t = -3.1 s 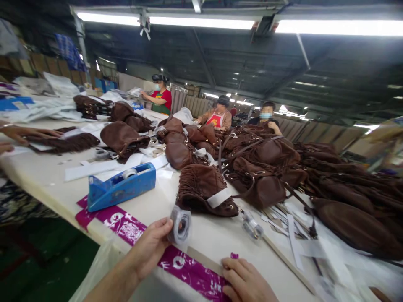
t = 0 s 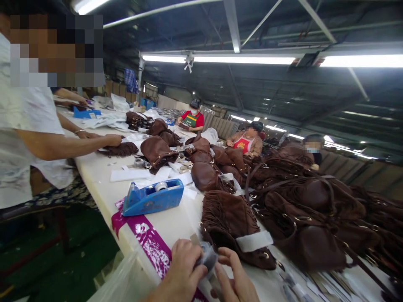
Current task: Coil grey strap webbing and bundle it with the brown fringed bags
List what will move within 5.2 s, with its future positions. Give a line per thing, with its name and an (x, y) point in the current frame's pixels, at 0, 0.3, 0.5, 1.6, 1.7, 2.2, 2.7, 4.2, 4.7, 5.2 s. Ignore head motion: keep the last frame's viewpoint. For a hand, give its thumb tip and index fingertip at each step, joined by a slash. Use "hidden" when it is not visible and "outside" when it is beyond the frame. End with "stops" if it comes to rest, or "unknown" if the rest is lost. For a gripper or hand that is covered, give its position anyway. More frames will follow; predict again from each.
grey wrapped strap coil: (207, 257) (203, 257) (205, 261) (205, 249) (206, 246) (211, 246) (211, 244) (205, 249) (203, 250) (204, 253)
left hand: (204, 268)/(204, 270) (203, 271)/(207, 268) (199, 270)/(205, 268) (197, 263)/(208, 258) (203, 255)/(207, 251) (205, 254)/(208, 250) (207, 251)/(208, 248) (203, 255)/(202, 251) (206, 256)/(203, 257) (207, 256)/(206, 256)
right hand: (217, 262)/(216, 252) (213, 261)/(203, 246) (211, 263)/(202, 259) (210, 260)/(204, 261) (214, 258)/(204, 249) (218, 274)/(208, 272) (217, 285)/(217, 285) (214, 258)/(209, 261) (211, 264)/(204, 267) (215, 266)/(209, 270)

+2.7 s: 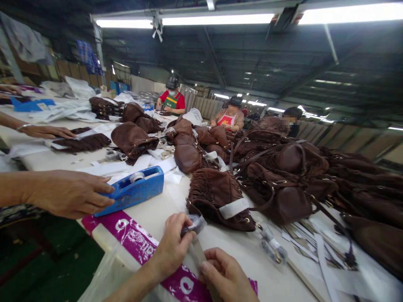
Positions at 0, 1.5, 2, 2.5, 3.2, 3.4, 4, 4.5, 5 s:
grey wrapped strap coil: (194, 226) (186, 233) (185, 235) (187, 237) (190, 242) (187, 239) (186, 240) (186, 248) (183, 239)
left hand: (190, 233)/(191, 231) (185, 240)/(184, 236) (188, 240)/(186, 241) (190, 240)/(190, 239) (190, 240)/(190, 241) (191, 248)/(190, 240) (189, 250)/(189, 242) (186, 257)/(189, 243) (187, 254)/(187, 242)
right hand: (201, 263)/(203, 262) (196, 240)/(191, 244) (194, 246)/(187, 251) (198, 246)/(192, 252) (201, 254)/(194, 255) (200, 245)/(192, 246) (196, 240)/(190, 238) (191, 237)/(189, 246) (191, 236)/(185, 243)

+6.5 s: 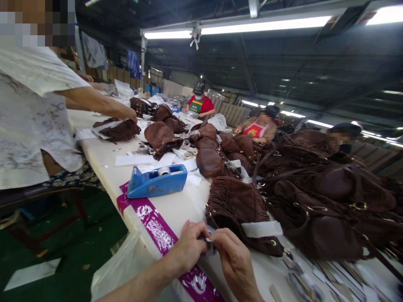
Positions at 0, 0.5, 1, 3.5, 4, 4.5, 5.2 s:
grey wrapped strap coil: (210, 240) (210, 251) (213, 247) hidden (250, 253) (251, 253) (253, 250)
left hand: (206, 249)/(208, 245) (204, 258)/(211, 253) (211, 253)/(216, 248) unknown
right hand: (217, 241)/(210, 247) (216, 270)/(206, 260) (225, 260)/(216, 256) unknown

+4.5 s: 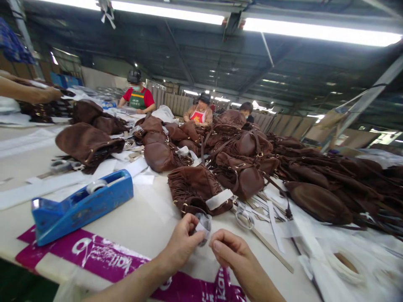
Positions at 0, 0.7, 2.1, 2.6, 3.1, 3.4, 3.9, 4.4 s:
left hand: (204, 234)/(200, 229) (206, 224)/(199, 224) (210, 223)/(201, 225) (211, 221)/(202, 225) (212, 225)/(202, 225) (207, 223)/(200, 225) (208, 226)/(200, 226) (210, 232)/(199, 226)
right hand: (212, 241)/(213, 251) (220, 248)/(216, 226) (214, 245)/(219, 221) (215, 246)/(219, 225) unknown

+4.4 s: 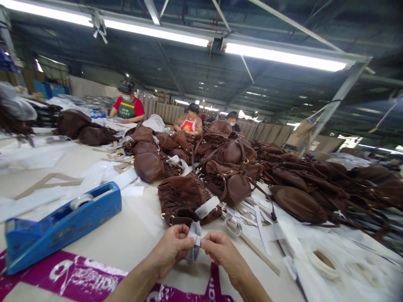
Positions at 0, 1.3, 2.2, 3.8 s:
grey wrapped strap coil: (194, 241) (193, 244) (190, 270) (174, 266)
left hand: (199, 241)/(189, 236) (200, 258)/(187, 250) (188, 264)/(189, 269) (156, 269)/(169, 265)
right hand: (199, 241)/(206, 251) (199, 239)/(196, 250) (188, 270)/(187, 271) (234, 262)/(226, 252)

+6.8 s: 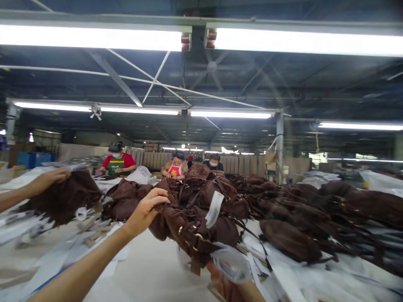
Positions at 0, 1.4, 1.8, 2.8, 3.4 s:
brown fringed bag with white band: (188, 226) (152, 285) (128, 268) stops
grey wrapped strap coil: (231, 263) (190, 246) (185, 281) outside outside
left hand: (161, 205)/(170, 204) outside outside/(181, 294) outside/(183, 299) outside/(182, 301)
right hand: (219, 255)/(212, 243) (205, 261)/(193, 260) outside/(184, 297) outside outside

